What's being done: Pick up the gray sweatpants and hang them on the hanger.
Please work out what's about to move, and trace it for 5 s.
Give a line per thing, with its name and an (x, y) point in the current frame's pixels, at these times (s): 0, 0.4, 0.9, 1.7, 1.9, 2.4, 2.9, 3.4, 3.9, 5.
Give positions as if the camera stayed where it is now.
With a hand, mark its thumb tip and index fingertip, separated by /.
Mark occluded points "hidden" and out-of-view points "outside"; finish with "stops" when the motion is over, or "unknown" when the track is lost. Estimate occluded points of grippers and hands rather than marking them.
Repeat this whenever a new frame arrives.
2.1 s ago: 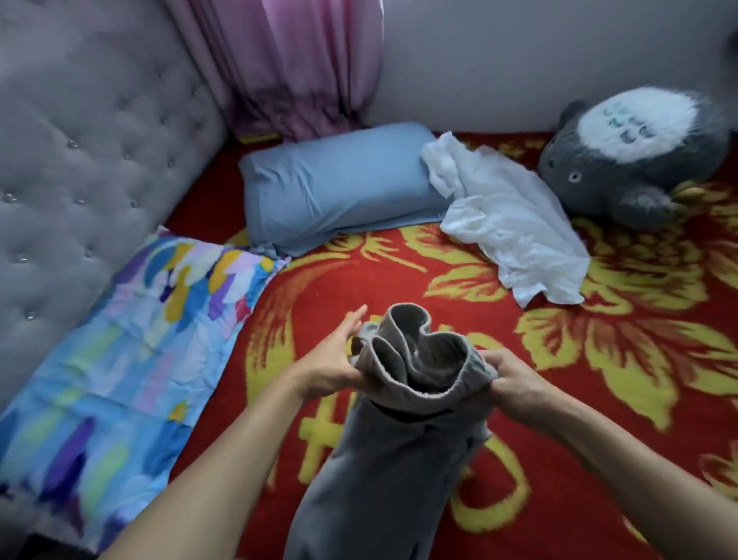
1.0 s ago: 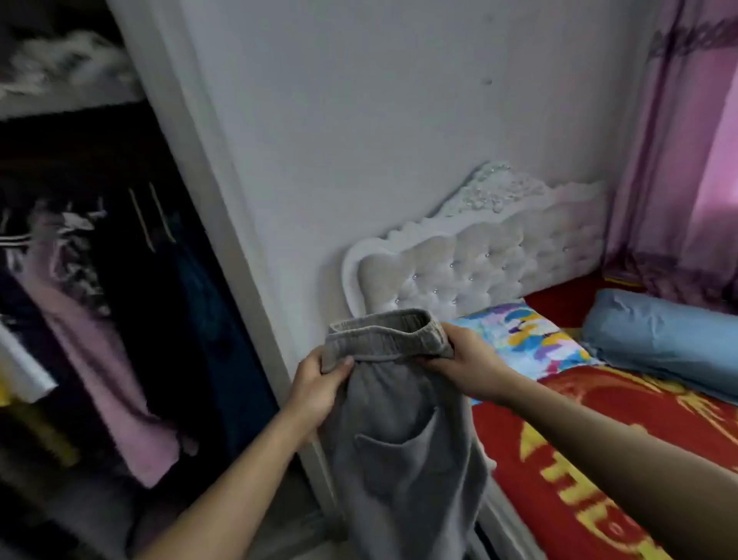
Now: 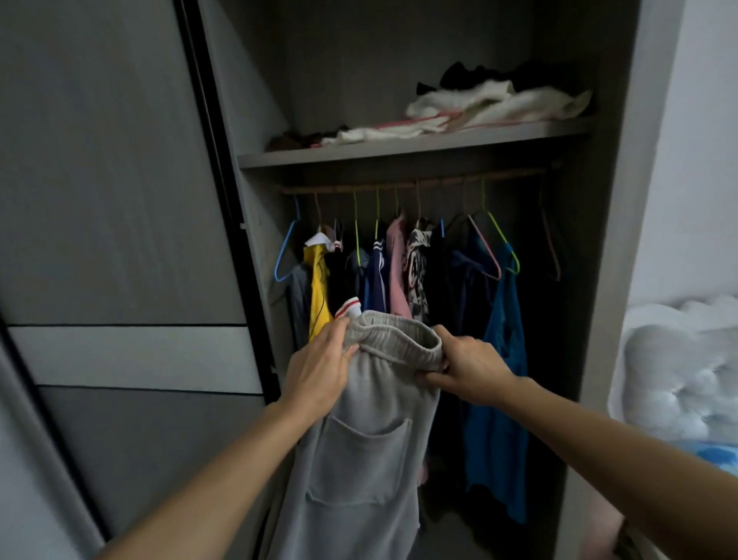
gray sweatpants: (363, 439) (376, 355) (407, 324) (405, 322) (410, 332) (460, 366) (496, 468) (463, 482) (440, 466) (479, 534)
pink hanger: (550, 240) (550, 240) (538, 214) (513, 226) (504, 228) (485, 274) (496, 352) (473, 439) (395, 429) (425, 422)
left hand: (356, 340)/(349, 313) (365, 284)/(359, 268) (394, 263)/(390, 254) (391, 263)/(394, 254) (398, 270)/(402, 260) (452, 282)/(441, 239) (469, 339)/(496, 335) (454, 343)/(467, 368) (370, 367)/(373, 376) (454, 345)/(462, 345)
right hand: (420, 376)/(428, 341) (490, 225)/(499, 211) (536, 231)/(550, 222) (516, 220)/(521, 224) (527, 249)/(533, 254) (528, 318)/(531, 319) (571, 429)/(564, 446) (480, 425)/(503, 377) (457, 346)/(456, 344) (608, 542)/(616, 559)

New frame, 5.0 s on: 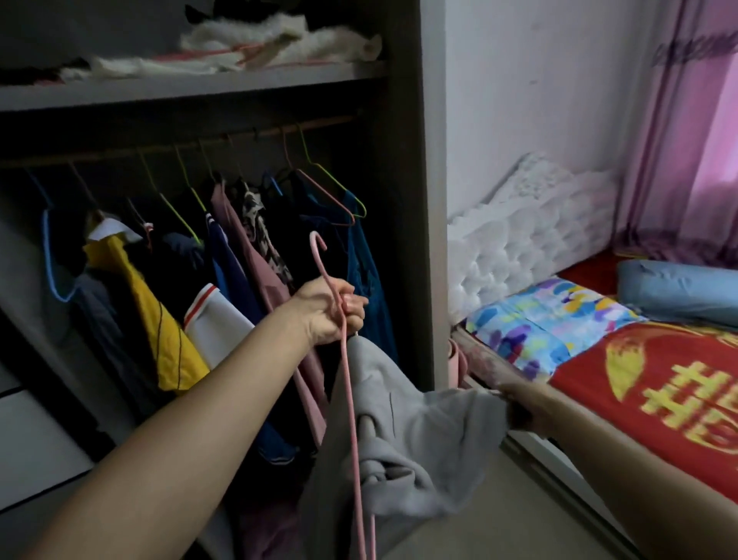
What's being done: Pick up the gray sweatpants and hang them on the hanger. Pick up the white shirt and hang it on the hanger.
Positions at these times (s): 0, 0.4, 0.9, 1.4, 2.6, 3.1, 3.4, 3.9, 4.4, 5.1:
gray sweatpants: (398, 450) (397, 445) (426, 391) (448, 324) (348, 258) (341, 269) (341, 269) (341, 269) (341, 269) hidden
pink hanger: (349, 381) (418, 347) (415, 282) (425, 245) (338, 172) (336, 189) (336, 189) (336, 189) (336, 189) hidden
thin blue hanger: hidden hidden hidden hidden (352, 133) (352, 133) (352, 162) (379, 178) (637, 271) outside
bunch of hangers with teal and dark tops: (346, 260) (346, 260) (346, 260) (346, 244) (288, 233) (291, 239) (284, 241) (300, 261) hidden hidden
left hand: (353, 295)/(363, 292) (378, 289)/(397, 294) (352, 232)/(355, 244) (363, 187)/(353, 195) (274, 177)/(267, 170) (269, 174)/(267, 176) (282, 170)/(280, 169) (343, 169)/(344, 167) (516, 228)/(517, 226) outside
right hand: (491, 395)/(495, 403) (459, 363)/(446, 389) (457, 273)/(453, 292) (457, 239)/(453, 255) (339, 163)/(331, 166) (358, 172)/(367, 160) (359, 172)/(365, 176) (410, 176)/(419, 187) outside outside

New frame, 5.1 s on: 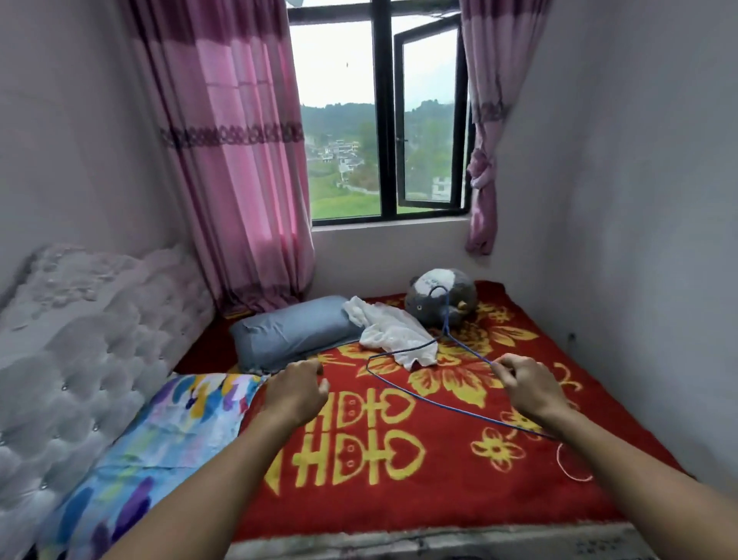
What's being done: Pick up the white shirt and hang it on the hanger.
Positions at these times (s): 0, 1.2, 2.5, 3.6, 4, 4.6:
thin blue hanger: (450, 369) (441, 409) (438, 367) stops
white shirt: (392, 329) (392, 329) (409, 327) (390, 340) (385, 370) (406, 391)
left hand: (327, 374)/(323, 370) (384, 408)/(375, 404) (402, 344)/(406, 349) (314, 301)/(304, 294) (349, 339)/(339, 331) (366, 369)/(361, 372)
right hand: (490, 363)/(491, 380) (459, 399)/(461, 401) (441, 357)/(441, 354) (410, 262)/(416, 256) (418, 317)/(427, 312) (427, 393)/(430, 387)

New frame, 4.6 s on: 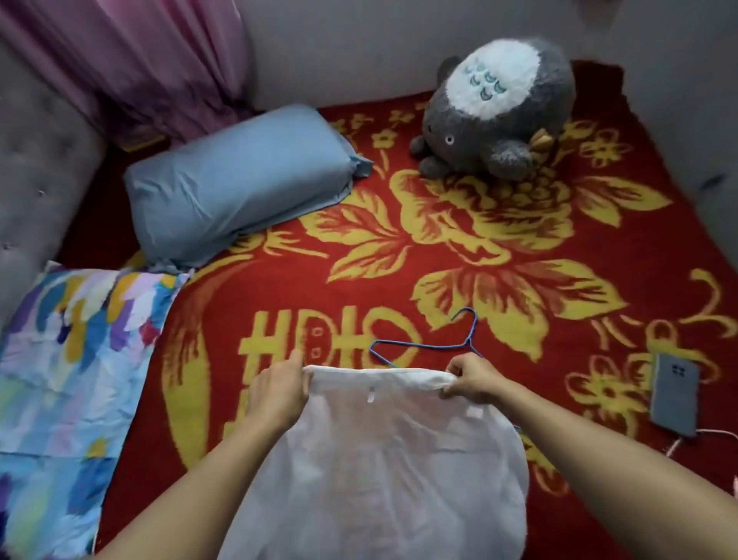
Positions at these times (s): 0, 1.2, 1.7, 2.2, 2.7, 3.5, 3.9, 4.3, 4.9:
thin blue hanger: (450, 352) (346, 399) (307, 416) (298, 395) (258, 347) outside hidden hidden hidden
white shirt: (386, 473) (341, 473) (334, 483) (327, 480) (291, 456) (176, 331) outside hidden hidden
left hand: (308, 364)/(298, 371) (297, 360)/(281, 380) (282, 405)/(265, 405) (269, 389)/(248, 397) (227, 322)/(199, 336) unknown
right hand: (439, 400)/(448, 387) (343, 367)/(352, 381) (362, 387)/(348, 363) (387, 362)/(394, 364) (347, 346)/(345, 347) unknown

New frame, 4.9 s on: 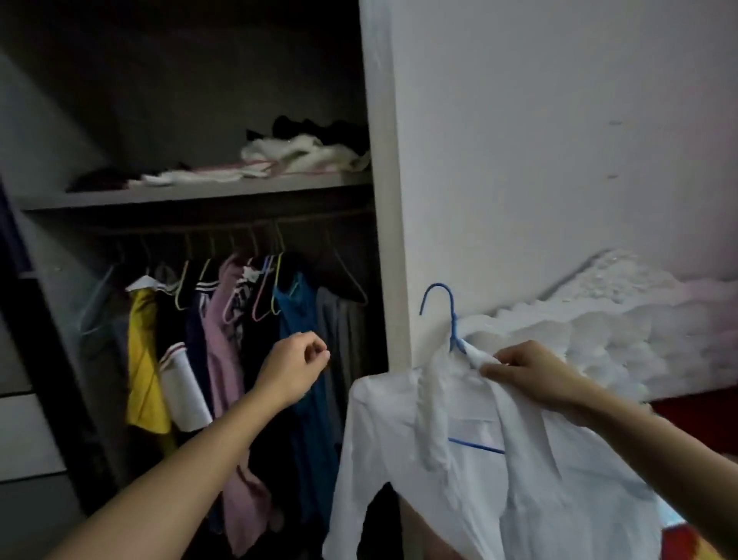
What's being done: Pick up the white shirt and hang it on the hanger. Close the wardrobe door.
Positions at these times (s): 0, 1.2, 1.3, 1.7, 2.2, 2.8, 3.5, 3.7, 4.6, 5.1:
gray sweatpants: (343, 335) (338, 346) (333, 353) (304, 362) (297, 350) (322, 354) (308, 367) (308, 367) hidden hidden
pink hanger: (346, 275) (335, 274) (324, 272) (281, 265) (277, 265) (293, 275) (276, 279) stops
thin blue hanger: (459, 387) (383, 325) (372, 324) (340, 262) (337, 215) (337, 236) stops
white shirt: (490, 473) (397, 389) (385, 392) (358, 365) (351, 317) (359, 334) (332, 350) stops
gray sliding wardrobe door: (29, 427) (29, 427) (29, 427) (29, 427) (29, 427) (29, 427) (29, 427) (29, 427) (29, 427) outside
left hand: (326, 353)/(325, 357) (343, 280)/(348, 279) (326, 283)/(335, 282) (278, 280)/(284, 280) (271, 281)/(274, 280) (295, 287)/(296, 287) (252, 334)/(255, 332) (201, 380)/(205, 380) outside outside
right hand: (481, 368)/(500, 386) (395, 329)/(391, 335) (383, 327)/(375, 331) (343, 282)/(336, 285) (337, 222)/(336, 225) (339, 273)/(351, 270) (320, 323)/(330, 308) (284, 359)/(292, 345) outside outside

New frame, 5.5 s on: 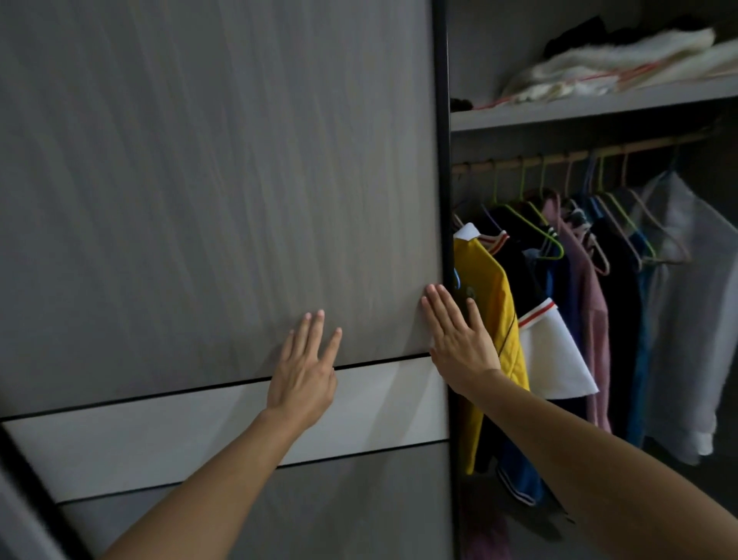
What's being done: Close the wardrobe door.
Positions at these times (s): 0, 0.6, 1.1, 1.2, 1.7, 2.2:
gray sliding wardrobe door: (231, 271) (317, 255) (443, 241) (465, 239) (548, 237) (583, 241)
left hand: (323, 381)/(330, 337) (376, 355)/(392, 321) (515, 321)/(529, 304) (541, 317)/(556, 302) (649, 300)/(654, 289) (685, 292)/(689, 278)
right hand: (430, 341)/(431, 295) (532, 332)/(536, 282) (645, 306)/(680, 260) (662, 300)/(699, 262) (723, 297)/outside outside

